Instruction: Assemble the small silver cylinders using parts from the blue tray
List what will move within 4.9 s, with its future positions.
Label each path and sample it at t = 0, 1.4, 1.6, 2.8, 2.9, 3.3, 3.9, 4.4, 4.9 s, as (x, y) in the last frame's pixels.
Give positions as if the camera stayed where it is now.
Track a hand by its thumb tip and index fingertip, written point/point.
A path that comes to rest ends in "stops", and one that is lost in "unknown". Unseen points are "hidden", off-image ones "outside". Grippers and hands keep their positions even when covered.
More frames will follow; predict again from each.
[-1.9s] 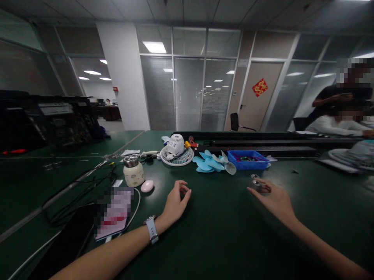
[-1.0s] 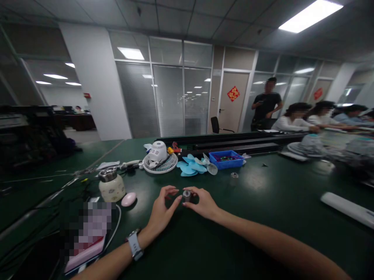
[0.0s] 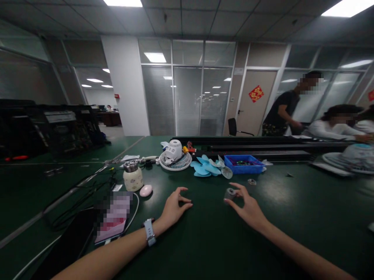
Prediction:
small silver cylinder: (230, 194) (262, 191) stops
small silver cylinder: (252, 186) (252, 186) (252, 186) (201, 202) (204, 200) (200, 203) (248, 178) (251, 181) (251, 181)
left hand: (191, 204)/(188, 190) (185, 191)/(180, 187) (185, 191)/(180, 188) (202, 202)/(198, 187) (204, 200)/(199, 185) (188, 200)/(184, 188) (187, 195)/(183, 187) (183, 190)/(179, 186) (185, 191)/(179, 187)
right hand: (227, 198)/(230, 183) (257, 181)/(253, 180) (265, 183)/(261, 182) (200, 209)/(198, 188) (200, 209)/(199, 189) (196, 211)/(197, 192) (248, 182)/(245, 175) (188, 208)/(188, 200) (225, 174)/(222, 170)

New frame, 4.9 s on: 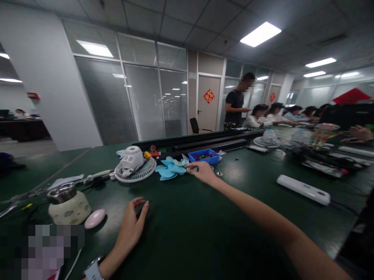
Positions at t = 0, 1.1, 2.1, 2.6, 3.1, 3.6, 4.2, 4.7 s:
small silver cylinder: (219, 177) (219, 177) (220, 177) (173, 198) (159, 210) (175, 198) (222, 176) (220, 178)
left hand: (147, 202)/(142, 198) (149, 203)/(144, 199) (150, 205)/(144, 200) (153, 207)/(149, 199) (158, 205)/(153, 195) (154, 214)/(153, 200) (153, 208)/(150, 199) (144, 201)/(141, 199)
right hand: (188, 172)/(185, 168) (211, 166)/(205, 159) (216, 179)/(216, 172) (173, 206)/(169, 191) (155, 222)/(154, 203) (174, 206)/(174, 192) (218, 177)/(224, 168) (155, 219)/(154, 209)

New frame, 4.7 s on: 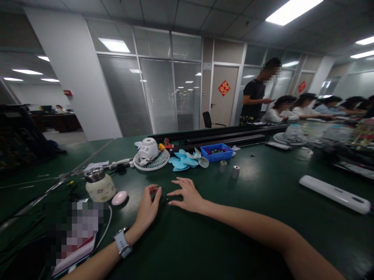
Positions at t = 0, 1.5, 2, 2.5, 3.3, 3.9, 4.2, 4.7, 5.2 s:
small silver cylinder: (223, 166) (223, 166) (217, 166) (178, 193) (177, 195) (191, 182) (221, 163) (222, 164) (223, 165)
left hand: (161, 188)/(158, 186) (164, 190)/(159, 187) (164, 191)/(160, 187) (172, 195)/(167, 183) (176, 194)/(169, 179) (170, 199)/(166, 186) (167, 192)/(164, 186) (165, 191)/(164, 189) (164, 191)/(163, 189)
right hand: (170, 204)/(169, 196) (228, 165)/(231, 159) (211, 170)/(211, 159) (174, 201)/(171, 181) (174, 203)/(171, 185) (189, 181)/(191, 165) (217, 162)/(218, 153) (208, 166)/(206, 157) (170, 201)/(169, 199)

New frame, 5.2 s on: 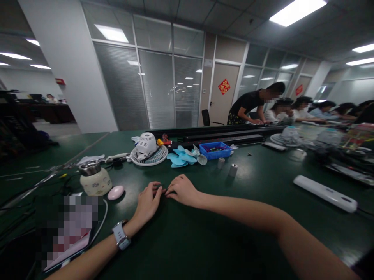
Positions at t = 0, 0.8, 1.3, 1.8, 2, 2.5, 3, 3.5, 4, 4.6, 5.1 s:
small silver cylinder: (233, 170) (233, 170) (233, 170) (236, 168) (233, 170) (176, 192) (179, 194) (176, 194) (219, 172) (232, 170) (232, 170)
left hand: (162, 187)/(161, 185) (164, 189)/(161, 186) (164, 189)/(161, 186) (164, 190)/(162, 186) (164, 190)/(162, 187) (167, 190)/(169, 182) (172, 196)/(179, 188) (170, 187)/(170, 181) (169, 193)/(167, 180) (160, 185)/(156, 179) (160, 186)/(156, 179)
right hand: (168, 197)/(166, 195) (223, 157)/(220, 152) (222, 157)/(220, 154) (229, 170)/(232, 162) (223, 171)/(225, 167) (171, 201)/(170, 189) (173, 200)/(172, 192) (170, 203)/(170, 191) (213, 175)/(214, 169) (201, 182)/(201, 171) (191, 181)/(189, 179)

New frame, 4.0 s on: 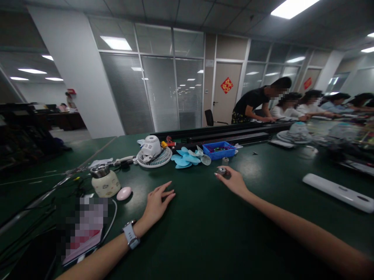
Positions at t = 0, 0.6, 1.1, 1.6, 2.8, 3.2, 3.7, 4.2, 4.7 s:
small silver cylinder: (222, 172) (236, 170) (236, 170) (236, 170) (243, 164) (241, 164) (235, 165) stops
small silver cylinder: (225, 162) (225, 162) (225, 162) (225, 162) (225, 162) (226, 165) (189, 191) (186, 195) (182, 199)
left hand: (174, 194)/(171, 181) (165, 186)/(161, 180) (166, 187)/(161, 181) (167, 187)/(162, 181) (168, 189)/(163, 182) (168, 189)/(163, 182) (173, 193)/(175, 184) (182, 201)/(190, 191) (173, 186)/(171, 177)
right hand: (217, 175)/(217, 170) (205, 182)/(205, 171) (195, 182)/(193, 180) (236, 163)/(234, 164) (236, 165)/(238, 157) (223, 162)/(228, 159) (188, 195)/(192, 186) (185, 201)/(189, 194) (181, 205)/(185, 196)

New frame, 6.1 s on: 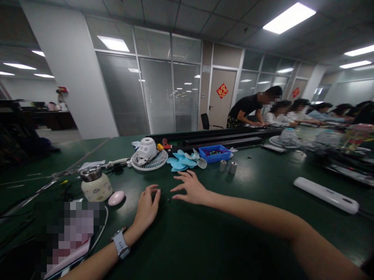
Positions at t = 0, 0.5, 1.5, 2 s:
small silver cylinder: (233, 168) (233, 168) (234, 165) (206, 178)
right hand: (175, 197)/(173, 190) (204, 163)/(204, 163) (228, 166)/(233, 157) (202, 185)/(204, 166)

